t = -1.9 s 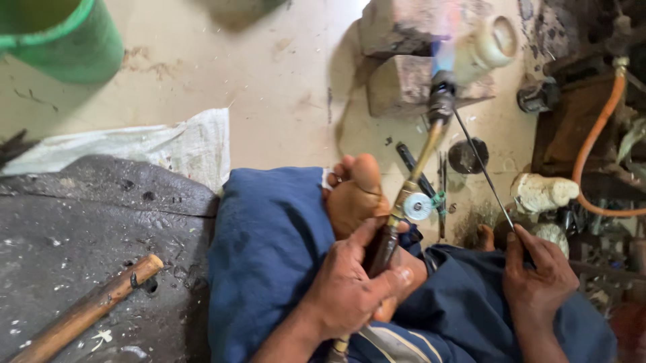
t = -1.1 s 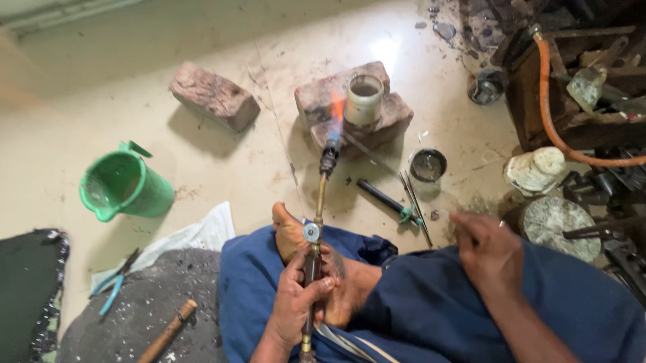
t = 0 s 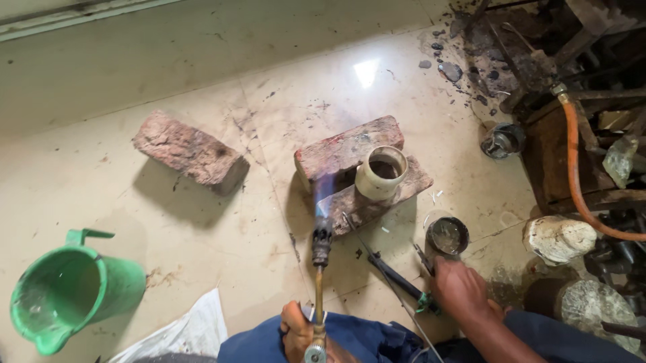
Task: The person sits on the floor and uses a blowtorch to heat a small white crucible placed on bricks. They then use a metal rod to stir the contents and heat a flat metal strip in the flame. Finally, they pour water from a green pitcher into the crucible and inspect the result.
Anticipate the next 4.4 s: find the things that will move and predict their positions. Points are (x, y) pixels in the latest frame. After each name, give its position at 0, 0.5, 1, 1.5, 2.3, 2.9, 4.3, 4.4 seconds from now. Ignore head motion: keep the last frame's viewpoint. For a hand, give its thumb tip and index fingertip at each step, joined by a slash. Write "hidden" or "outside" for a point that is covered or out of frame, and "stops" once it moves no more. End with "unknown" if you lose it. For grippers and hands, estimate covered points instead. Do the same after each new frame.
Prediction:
brass gas blowtorch: (319, 338) (325, 337) (334, 336) (336, 336) stops
flat metal tweezers: (425, 261) (454, 157) (433, 151) (426, 153) stops
left hand: (287, 312)/(288, 305) (284, 296)/(285, 295) (290, 292)/(279, 293) (292, 294)/(284, 288) (289, 295)/(293, 293) (291, 295)/(281, 306) stops
right hand: (434, 270)/(437, 267) (470, 172)/(466, 160) (443, 158)/(439, 153) (439, 159)/(435, 157) (440, 158)/(434, 156) (447, 158)/(439, 155) (440, 159)/(437, 155) (440, 158)/(437, 154)

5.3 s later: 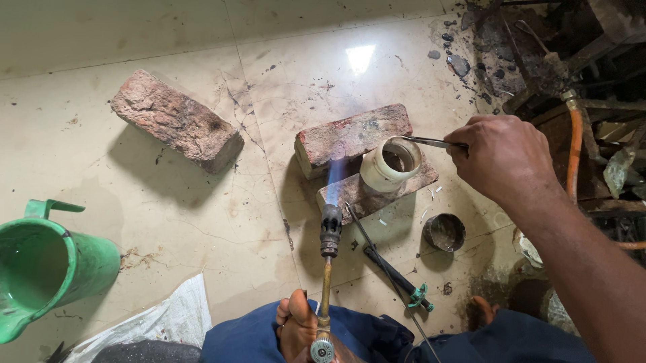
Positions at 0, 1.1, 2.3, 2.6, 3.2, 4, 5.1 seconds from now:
brass gas blowtorch: (323, 331) (304, 310) (351, 325) (341, 326) (338, 321) (341, 322) (336, 328)
flat metal tweezers: (442, 144) (473, 236) (460, 238) (426, 196) (427, 206) (420, 208) (422, 185)
left hand: (277, 289)/(271, 289) outside/(315, 340) outside/(358, 346) outside/(348, 349) outside/(345, 344) outside/(344, 344) outside/(342, 350)
right hand: (453, 153)/(452, 145) (481, 250)/(486, 235) (465, 258)/(471, 240) (429, 214)/(432, 197) (429, 221)/(431, 206) (424, 227)/(426, 210) (426, 212)/(428, 186)

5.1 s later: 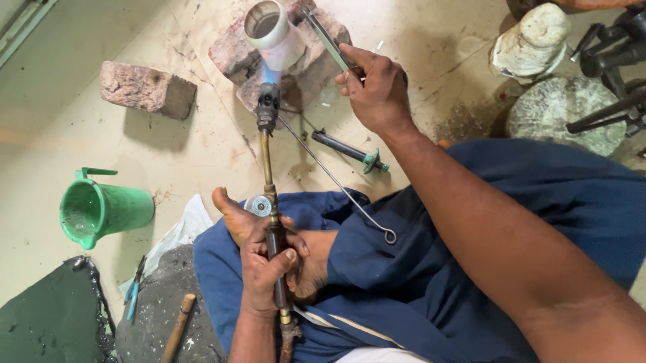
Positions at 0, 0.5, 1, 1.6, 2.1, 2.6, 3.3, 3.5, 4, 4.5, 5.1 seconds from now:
brass gas blowtorch: (272, 202) (270, 204) (273, 202) (274, 202) (294, 191) (317, 184) (361, 177) (366, 168) (387, 172) (358, 181) (307, 188)
flat metal tweezers: (332, 46) (322, 46) (322, 49) (318, 49) (397, 50) (411, 84) (433, 81) (426, 88) (425, 90) (394, 89) (387, 86)
left hand: (292, 252)/(287, 219) (290, 253)/(288, 222) (292, 252)/(290, 221) (294, 252)/(291, 220) (316, 240)/(308, 209) (333, 240)/(330, 207) (372, 237)/(364, 197) (374, 230)/(363, 190) (396, 229)/(376, 190) (371, 234)/(348, 200) (326, 236)/(319, 207)
right hand: (349, 74)/(343, 44) (338, 72)/(333, 42) (339, 74)/(333, 45) (338, 76)/(330, 47) (407, 64)/(403, 43) (431, 105)/(421, 89) (451, 109)/(445, 85) (441, 110)/(435, 85) (441, 121)/(444, 89) (411, 118)/(406, 95) (402, 116)/(396, 96)

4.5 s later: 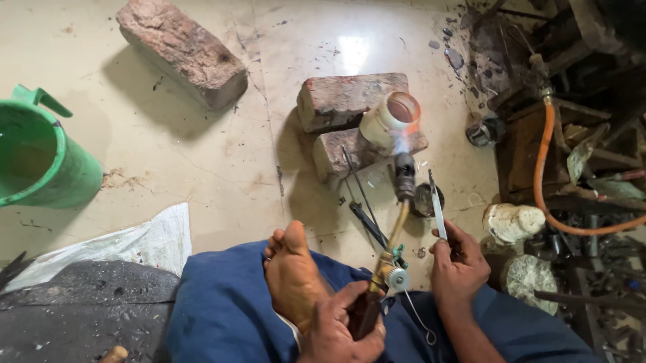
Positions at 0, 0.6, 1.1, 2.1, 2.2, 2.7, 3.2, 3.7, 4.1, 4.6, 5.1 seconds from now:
brass gas blowtorch: (384, 270) (346, 260) (344, 266) (375, 268) (376, 275) (348, 276) (335, 248) (335, 248) (311, 272) stops
flat metal tweezers: (438, 210) (432, 203) (426, 198) (447, 256) (444, 256) (423, 212) (434, 206) (428, 205) (386, 197) (362, 187) (359, 180)
left hand: (381, 327)/(365, 283) (349, 318)/(349, 284) (343, 319)/(346, 287) (310, 244)/(303, 234) (311, 250)/(304, 238) (335, 305)/(339, 273) (325, 307)/(318, 268) (322, 309)/(320, 268) (319, 324)/(316, 293) (326, 319)/(322, 291) (326, 320)/(321, 292)
right hand: (444, 239)/(446, 220) (433, 232)/(434, 215) (424, 229)/(426, 212) (443, 269)/(445, 253) (443, 268)/(446, 252) (430, 243)/(434, 224) (435, 234)/(440, 222) (429, 232)/(432, 219) (399, 219)/(402, 207) (371, 203)/(371, 194) (369, 193)/(369, 185)

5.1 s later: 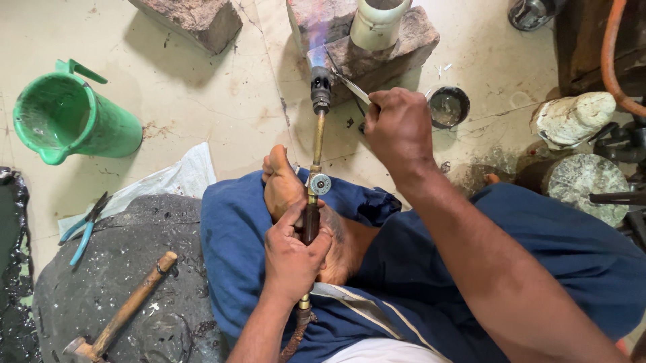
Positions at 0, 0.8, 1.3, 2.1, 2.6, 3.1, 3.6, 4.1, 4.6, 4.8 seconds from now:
brass gas blowtorch: (314, 183) (329, 184) (336, 161) stops
flat metal tweezers: (357, 92) (407, 81) (412, 70) (412, 67) (413, 68) (418, 71) stops
left hand: (329, 228)/(324, 205) (331, 231)/(329, 205) (337, 214)/(340, 187) stops
right hand: (370, 104)/(370, 95) (424, 103)/(422, 90) (431, 89)/(431, 77) (433, 83)/(430, 72) stops

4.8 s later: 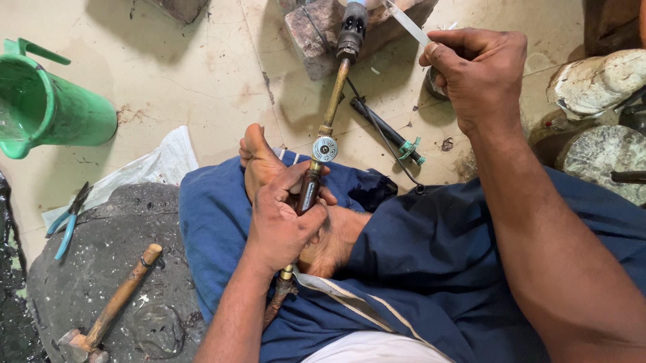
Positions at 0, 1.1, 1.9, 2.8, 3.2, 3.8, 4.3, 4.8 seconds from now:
flat metal tweezers: (414, 29) (415, 27) (418, 26) (419, 26) (420, 24) (421, 27) (424, 42) (422, 77)
right hand: (431, 44)/(428, 33) (432, 42)/(429, 32) (434, 41)/(431, 30) (433, 40)/(431, 30) (435, 36)/(432, 27) (436, 40)/(433, 30) (442, 58)/(439, 48) (439, 93)/(438, 84)

